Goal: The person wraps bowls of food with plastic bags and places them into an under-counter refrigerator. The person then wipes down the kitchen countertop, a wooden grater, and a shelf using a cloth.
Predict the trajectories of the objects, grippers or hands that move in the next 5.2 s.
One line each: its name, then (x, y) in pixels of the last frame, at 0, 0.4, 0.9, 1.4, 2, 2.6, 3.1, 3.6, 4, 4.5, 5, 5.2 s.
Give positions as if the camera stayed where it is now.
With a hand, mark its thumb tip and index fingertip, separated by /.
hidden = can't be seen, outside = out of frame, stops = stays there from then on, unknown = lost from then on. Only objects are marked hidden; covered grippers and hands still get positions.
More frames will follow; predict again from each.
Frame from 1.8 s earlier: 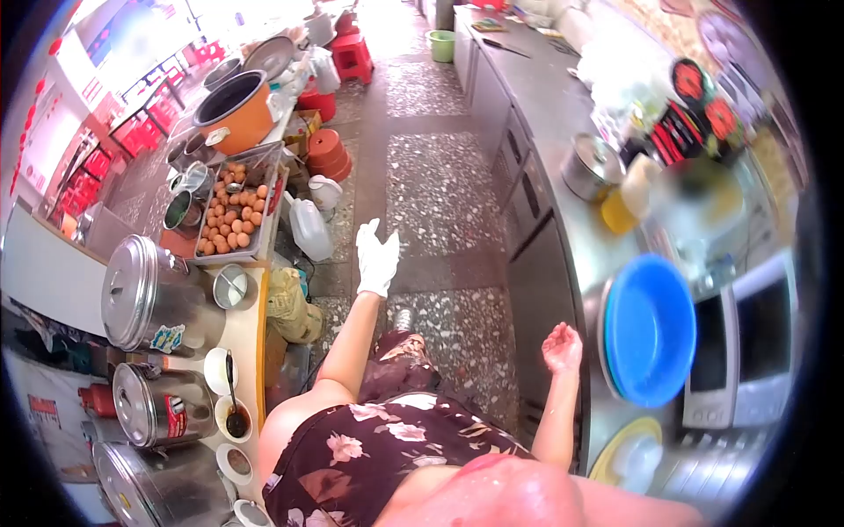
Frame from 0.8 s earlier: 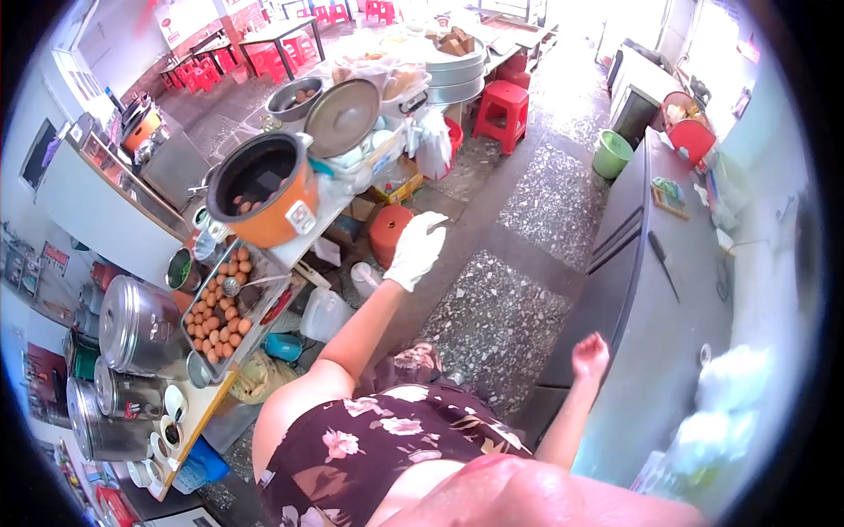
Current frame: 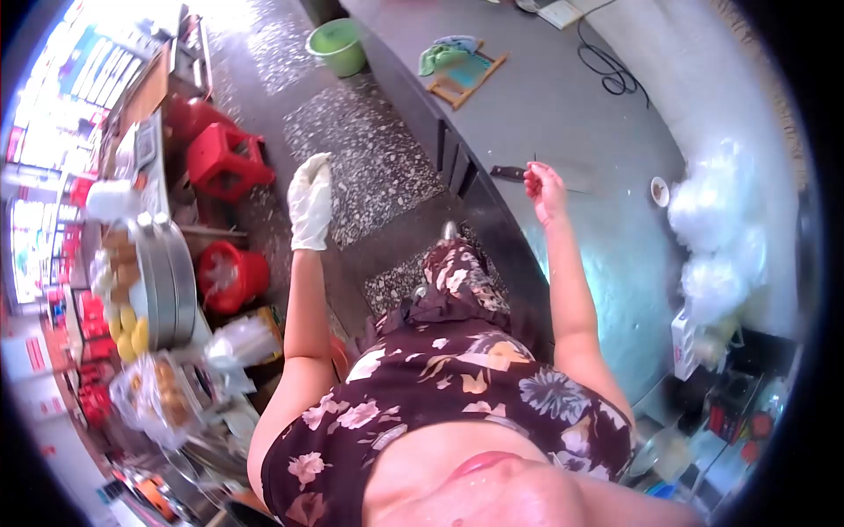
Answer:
green cloth: (446, 57) (446, 57) (435, 75) (474, 60) (515, 111) (469, 44) (366, 22) (491, 84) (459, 43) (559, 141) (487, 42) (591, 125)
blue-grey cloth: (452, 43) (452, 43) (471, 54) outside (461, 15) (461, 15) (461, 15) (461, 15) (461, 15) (461, 15) (440, 7) (428, 23)
wooden grater with blue plate: (467, 75) (467, 75) (467, 75) (467, 75) (467, 75) (410, 2) outside outside (382, 12) (393, 7) stops
left hand: (325, 168)/(326, 158) (435, 62)/(436, 61) (457, 44)/(454, 44) outside (471, 46)/(464, 39) (395, 12)/(398, 10) (302, 3)/outside (350, 8)/(355, 2) (365, 18)/(368, 16) (438, 6)/outside (440, 2)/outside (430, 16)/(434, 12)
right hand: (534, 166)/(531, 165) (477, 67)/(475, 64) (441, 62)/(451, 57) (445, 57)/(455, 49) (527, 106)/(532, 103) (469, 38)/(473, 29) (351, 15)/(356, 8) (480, 81)/(493, 77) (443, 40)/(449, 35) (561, 143)/(574, 136) (480, 26)/(485, 25) (580, 118)/(592, 117)

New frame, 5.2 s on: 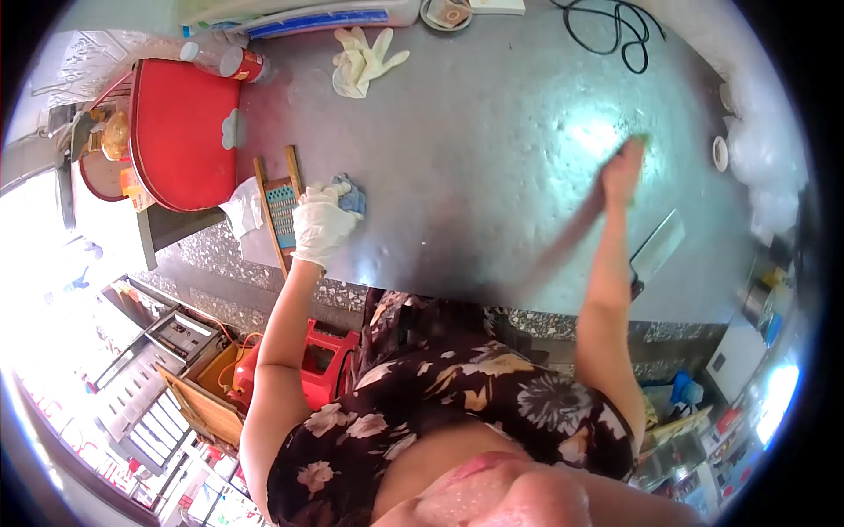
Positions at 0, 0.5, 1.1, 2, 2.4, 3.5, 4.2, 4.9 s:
green cloth: (636, 148) (422, 88) (660, 130) (548, 126) (484, 131) (478, 30) (638, 40) outside
loose cream rubber glove: (363, 62) (322, 60) (311, 73) stops
flat white and yellow box: (497, 5) (497, 5) outside outside outside stops
black power cord: (615, 30) (615, 30) (615, 30) (615, 30) (615, 30) (626, 26) outside outside
left hand: (355, 216)/(343, 190) (361, 61)/(362, 28) (546, 8)/outside outside outside/(403, 4) (641, 28)/outside unknown
right hand: (621, 151)/(631, 134) (406, 103)/(391, 88) (647, 127)/(657, 116) (641, 121)/(641, 111) (443, 129)/(419, 111) (473, 56)/(475, 33) (625, 44)/(625, 28) outside

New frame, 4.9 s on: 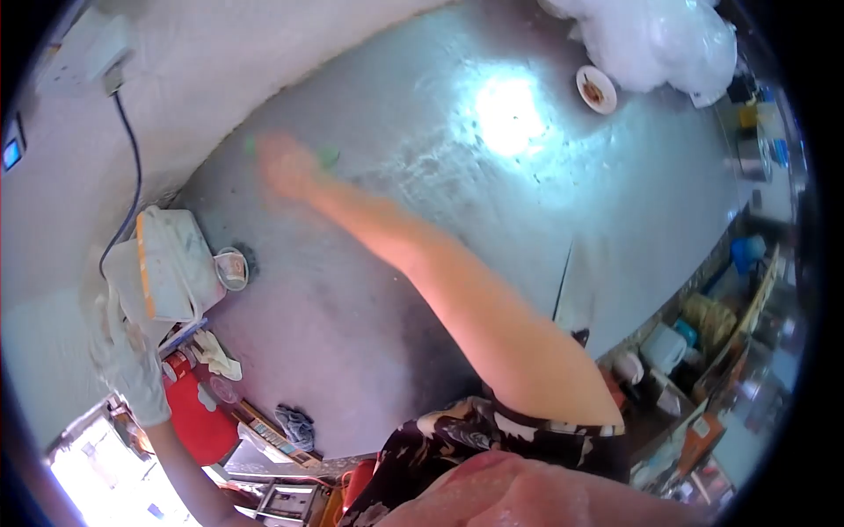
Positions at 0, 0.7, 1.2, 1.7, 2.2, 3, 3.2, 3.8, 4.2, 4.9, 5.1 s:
green cloth: (290, 152) (639, 239) (650, 323) (591, 329) (652, 268) (694, 167) (546, 205) (487, 169) (701, 165) (499, 321) (582, 236)
cleaver with dark handle: (574, 292) (574, 292) (582, 290) (462, 397) (429, 429) (464, 400) (428, 410) (423, 393) (478, 397) (471, 405) (494, 352)
black power cord: (124, 217) (124, 280) stops
left hand: (126, 333)/(109, 296) (470, 432)/(481, 422) (581, 360)/(564, 351) (500, 427)/(489, 428) (494, 443)/(487, 447) (537, 413)/(531, 418) (510, 425)/(507, 427) (507, 411)/(502, 408) (552, 398)/(550, 398) (550, 403)/(543, 403) (565, 368)/(557, 371)
right hand: (268, 164)/(262, 145) (671, 219)/(672, 201) (655, 323)/(658, 300) (580, 343)/(571, 325) (650, 294)/(647, 275) (687, 177)/(690, 158) (552, 231)/(545, 211) (480, 188)/(469, 165) (695, 167)/(697, 151) (474, 351)/(461, 336) (585, 235)/(567, 220)

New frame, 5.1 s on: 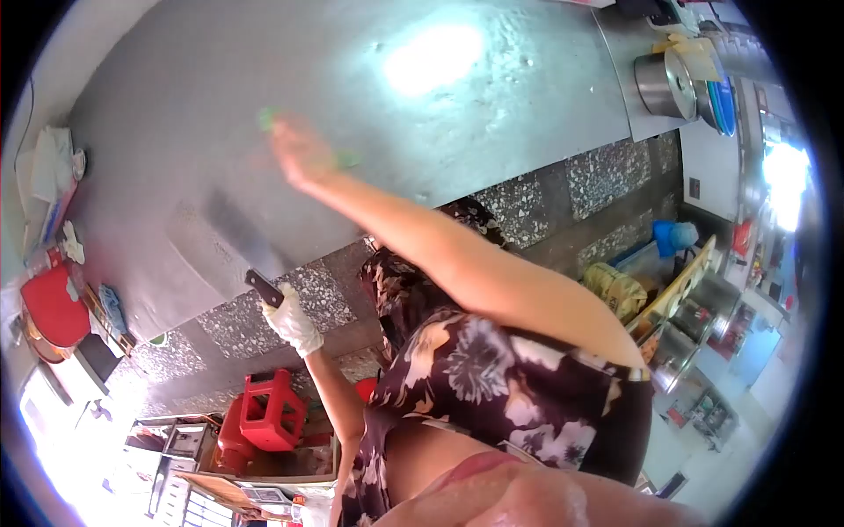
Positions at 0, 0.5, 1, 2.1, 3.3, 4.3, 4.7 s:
green cloth: (290, 134) (560, 62) (536, 139) (495, 33) (577, 44) (541, 51) (560, 180)
cleaver with dark handle: (220, 256) (237, 172) (228, 159) (238, 179) stops
small white dish with food scraps: outside outside outside (357, 16) (488, 97) (475, 86) (475, 86)
left hand: (285, 284)/(281, 287) (312, 197)/(306, 210) (279, 179)/(255, 178) (345, 16)/(340, 21) (493, 101)/(492, 108) (547, 154)/(568, 155) (551, 160)/(559, 157)
right hand: (279, 131)/(279, 121) (557, 87)/(554, 62) (539, 153)/(526, 137) (487, 42)/(483, 27) (586, 58)/(577, 49) (528, 30)/(518, 22) (580, 173)/(581, 187)

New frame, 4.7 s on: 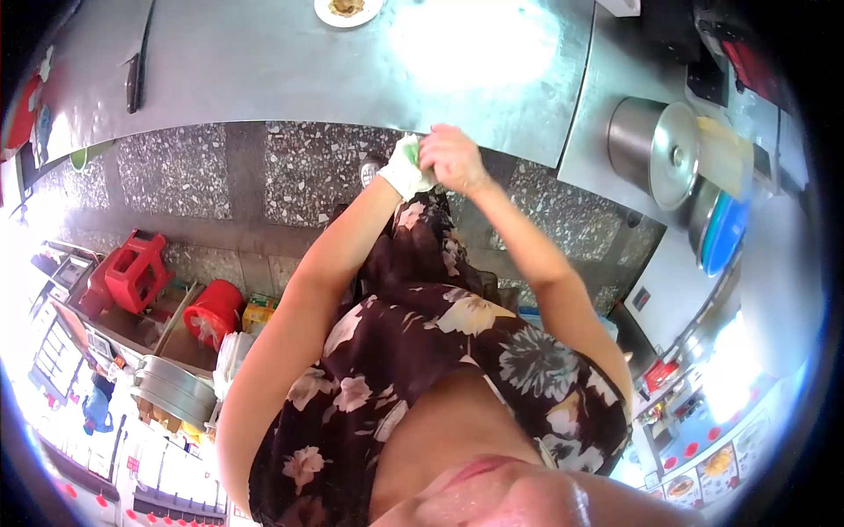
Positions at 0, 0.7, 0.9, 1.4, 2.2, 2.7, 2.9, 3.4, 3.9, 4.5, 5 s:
green cloth: (415, 154) (276, 275) (291, 289) (259, 333) (292, 333) (419, 246) (453, 240) (217, 353) (587, 214) (629, 195) (668, 232)
small white dish with food scraps: (348, 7) outside outside (206, 114) (528, 304) (569, 228) (632, 240) (445, 251) (551, 224) stops
left hand: (429, 132)/(445, 135) (253, 268)/(258, 248) (270, 293)/(262, 268) (260, 332)/(240, 307) (277, 330)/(315, 317) (415, 219)/(453, 229) (458, 217)/(487, 242) (197, 345)/(212, 376) (573, 190)/(609, 202) (585, 195)/(582, 184) (588, 217)/(590, 193)
right hand: (434, 151)/(425, 169) outside/(378, 6) outside/(366, 2) (219, 114)/(223, 112) (528, 351)/(526, 348) (571, 277)/(571, 275) (618, 290)/(620, 285) (394, 239)/(408, 235) (620, 233)/(623, 220) (667, 196)/(669, 188) (721, 253)/(722, 229)

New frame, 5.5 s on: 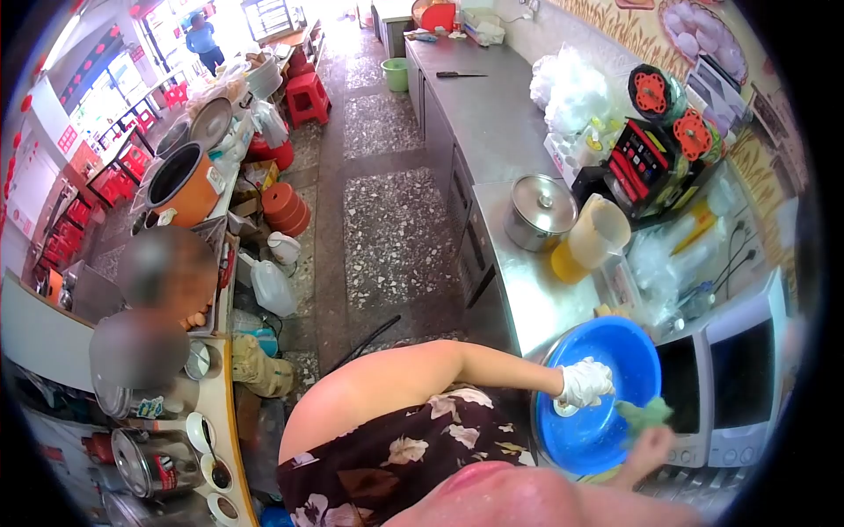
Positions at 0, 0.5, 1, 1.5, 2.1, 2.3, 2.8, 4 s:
green cloth: (642, 416) (618, 425) (538, 319) (426, 198) (361, 156) (359, 140) (372, 84) (404, 81)
left hand: (594, 405)/(609, 394) (600, 394)/(609, 383) (548, 303)/(548, 299) (407, 195)/(410, 189) (357, 157)/(360, 152) (358, 142)/(359, 142) (365, 81)/(370, 82) outside
right hand: (661, 429)/(662, 426) (658, 419)/(650, 413) (594, 295)/(595, 296) (440, 196)/(442, 188) (383, 151)/(379, 152) (362, 140)/(359, 136) (370, 89)/(367, 83) (408, 75)/(406, 73)

